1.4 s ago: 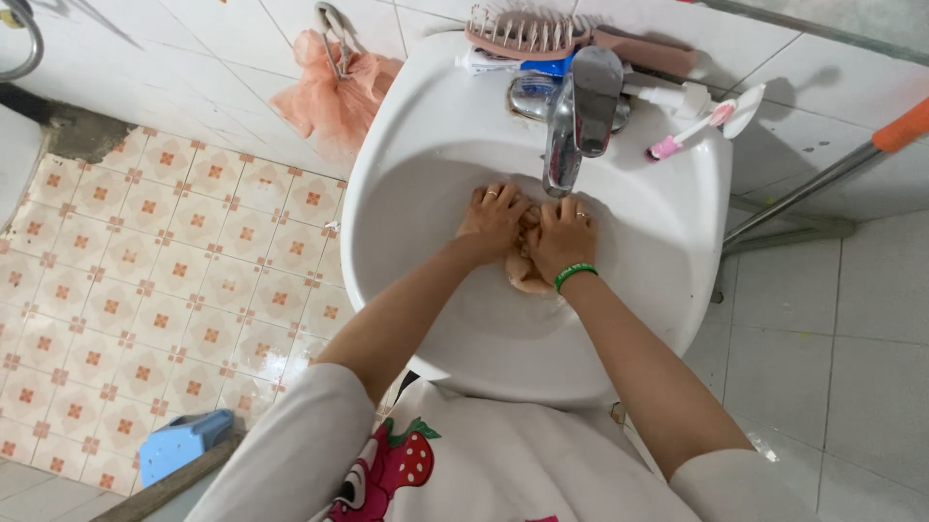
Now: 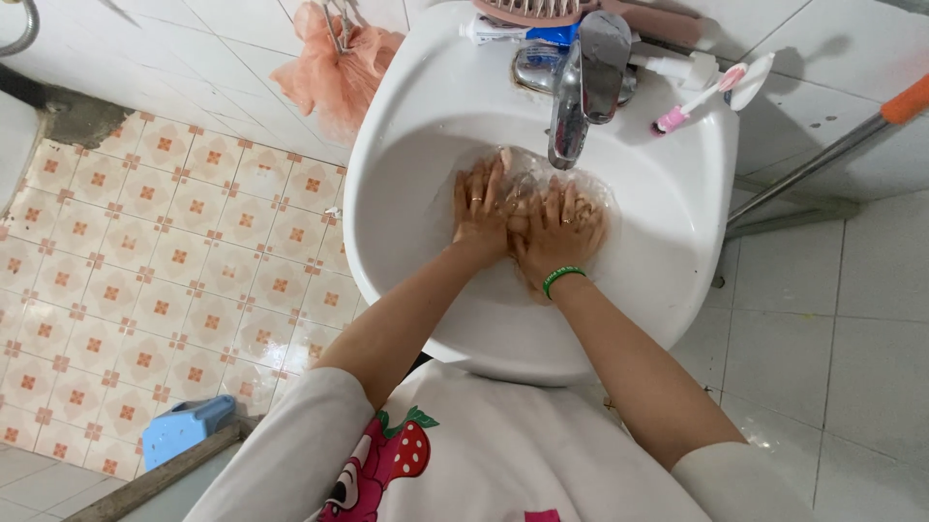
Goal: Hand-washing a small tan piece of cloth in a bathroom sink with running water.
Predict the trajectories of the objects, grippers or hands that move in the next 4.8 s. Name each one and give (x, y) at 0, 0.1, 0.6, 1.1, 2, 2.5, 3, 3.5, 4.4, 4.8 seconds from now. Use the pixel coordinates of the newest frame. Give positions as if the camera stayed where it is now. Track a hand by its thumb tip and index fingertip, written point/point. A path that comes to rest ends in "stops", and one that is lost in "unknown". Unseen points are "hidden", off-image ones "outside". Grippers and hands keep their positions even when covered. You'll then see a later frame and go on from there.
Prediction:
small tan cloth: (534, 220) (533, 214) (525, 209) (515, 198) (525, 208) (539, 225) (538, 219) (548, 206) (557, 218) (560, 225)
left hand: (524, 239)/(521, 181) (526, 243)/(519, 179) (482, 183)/(489, 185) (436, 185)/(447, 171) (505, 182)/(542, 196) (556, 249)/(557, 241) (563, 245)/(548, 238) (563, 240)/(539, 208) (586, 253)/(570, 222) (570, 243)/(549, 200)
right hand: (515, 234)/(533, 193) (513, 230)/(532, 185) (514, 244)/(530, 183) (556, 213)/(559, 181) (522, 260)/(518, 221) (578, 187)/(543, 156) (533, 190)/(544, 182) (600, 167)/(580, 164) (551, 176)/(569, 176) (571, 178)/(585, 187)

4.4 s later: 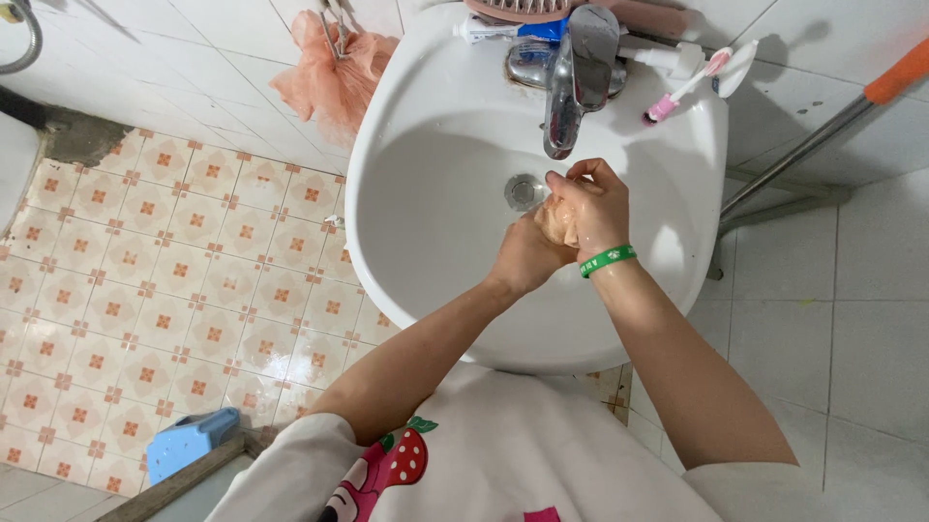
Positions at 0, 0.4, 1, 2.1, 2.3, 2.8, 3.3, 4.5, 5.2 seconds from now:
small tan cloth: (557, 220) (560, 228) (606, 265) (586, 224) (583, 223) (531, 211) (442, 185) (448, 220) (464, 238)
round metal drain stopper: (524, 191) (524, 191) (524, 191) (524, 191) (524, 191) (536, 191) (543, 191) stops
left hand: (588, 254)/(571, 225) (571, 245)/(549, 204) (604, 272)/(642, 295) (613, 250)/(594, 234) (609, 242)/(590, 227) (526, 244)/(507, 219) (467, 219)/(444, 183) (473, 261)/(454, 222) (473, 268)/(454, 225)
right hand: (550, 179)/(567, 178) (570, 181)/(584, 190) (673, 252)/(602, 170) (597, 167)/(607, 170) (601, 167)/(611, 172) (564, 167)/(553, 193) (559, 225)/(551, 208) (535, 210)/(559, 181) (531, 238)/(534, 206)

